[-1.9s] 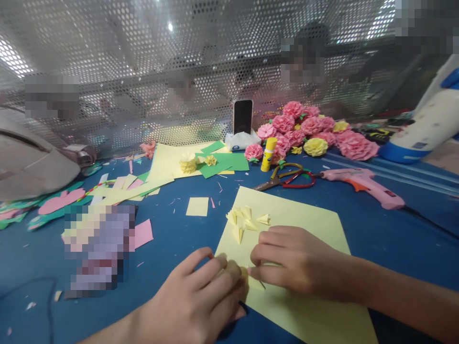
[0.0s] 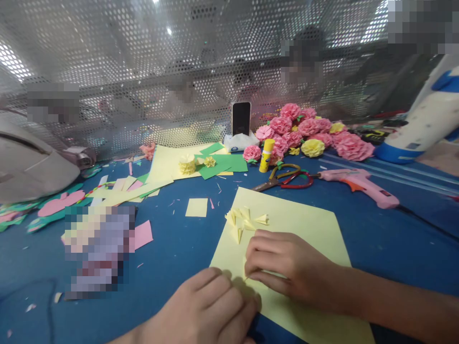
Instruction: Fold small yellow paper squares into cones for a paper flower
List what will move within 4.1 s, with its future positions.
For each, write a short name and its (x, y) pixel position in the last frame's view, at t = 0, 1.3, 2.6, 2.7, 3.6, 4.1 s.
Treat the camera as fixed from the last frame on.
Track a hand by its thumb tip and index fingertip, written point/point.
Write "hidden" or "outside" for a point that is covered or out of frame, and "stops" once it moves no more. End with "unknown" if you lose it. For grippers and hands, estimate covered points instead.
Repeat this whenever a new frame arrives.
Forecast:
small yellow paper square: (246, 284) (245, 272) stops
left hand: (265, 338)/(260, 300) (242, 303)/(243, 277) (243, 305)/(246, 283) (243, 305)/(246, 283) (241, 304)/(250, 283) (239, 301)/(250, 283)
right hand: (249, 271)/(252, 279) (255, 273)/(256, 275) (258, 266)/(255, 274) (259, 265)/(257, 275) (256, 268)/(259, 267) (253, 264)/(255, 267)

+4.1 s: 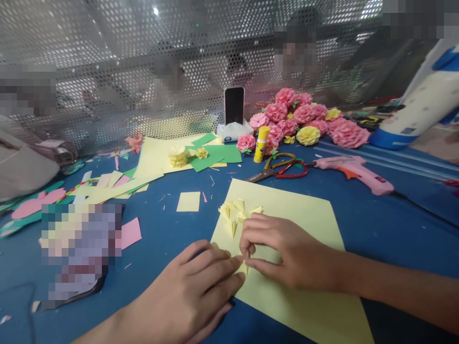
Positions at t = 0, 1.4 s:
left hand: (234, 299)/(246, 278) (227, 293)/(245, 274)
right hand: (248, 258)/(250, 261) (261, 270)/(250, 267)

